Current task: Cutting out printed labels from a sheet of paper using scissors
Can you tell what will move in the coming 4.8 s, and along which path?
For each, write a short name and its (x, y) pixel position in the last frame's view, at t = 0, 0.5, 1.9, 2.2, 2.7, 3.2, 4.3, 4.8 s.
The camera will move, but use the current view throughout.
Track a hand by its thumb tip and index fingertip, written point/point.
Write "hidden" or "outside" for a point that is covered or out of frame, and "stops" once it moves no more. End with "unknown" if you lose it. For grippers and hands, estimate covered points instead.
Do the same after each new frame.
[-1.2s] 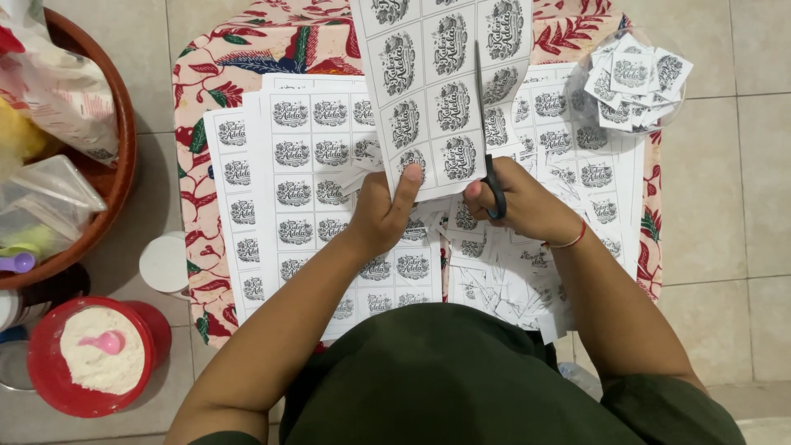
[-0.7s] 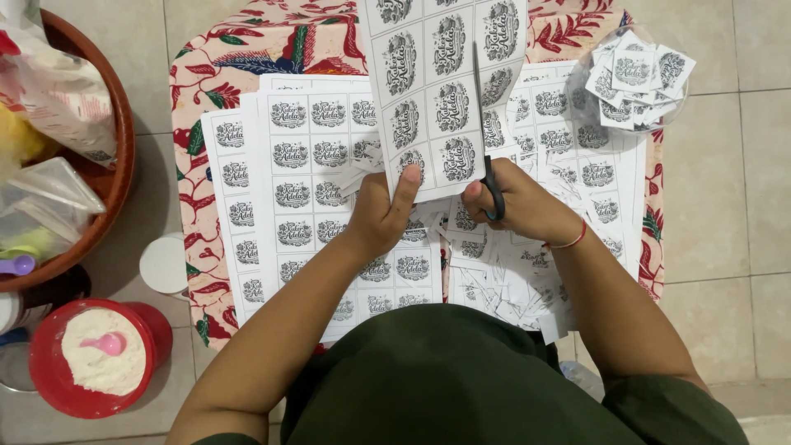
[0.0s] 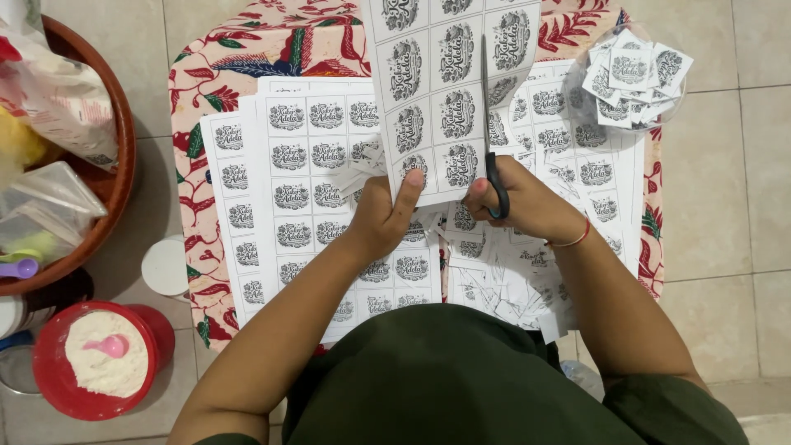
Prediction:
black-handled scissors: (489, 153) (490, 155) (504, 144) (511, 140) (515, 136) (515, 134) (484, 159) (476, 167)
sheet of printed labels: (434, 87) (434, 89) (457, 99) (459, 105) (464, 110) (466, 111) (433, 155) (420, 163)
left hand: (415, 171)/(413, 218) (415, 171)/(414, 217) (430, 183)/(419, 229) (429, 190)/(414, 234) (433, 189)/(421, 232) (434, 190)/(420, 234) (417, 234)/(406, 286) (404, 239)/(398, 286)
right hand: (463, 176)/(491, 217) (461, 178)/(491, 219) (478, 160)/(482, 189) (483, 158)/(487, 186) (493, 151)/(490, 183) (493, 149)/(496, 182) (459, 172)/(461, 200) (446, 182)/(456, 207)

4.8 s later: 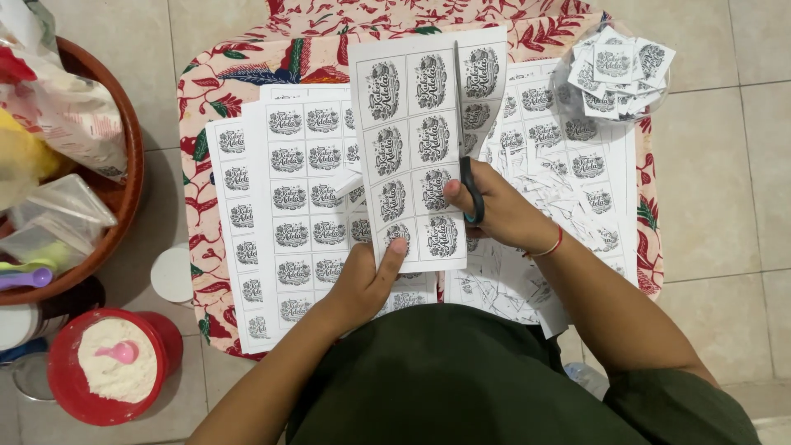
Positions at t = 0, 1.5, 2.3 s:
black-handled scissors: (465, 157) (521, 118) (495, 271)
sheet of printed labels: (413, 158) (432, 111) (396, 107)
left hand: (399, 231)/(396, 279) (404, 195)/(389, 237) (396, 170)/(388, 218)
right hand: (436, 171)/(448, 199) (464, 153)/(479, 166) (484, 306)/(493, 306)

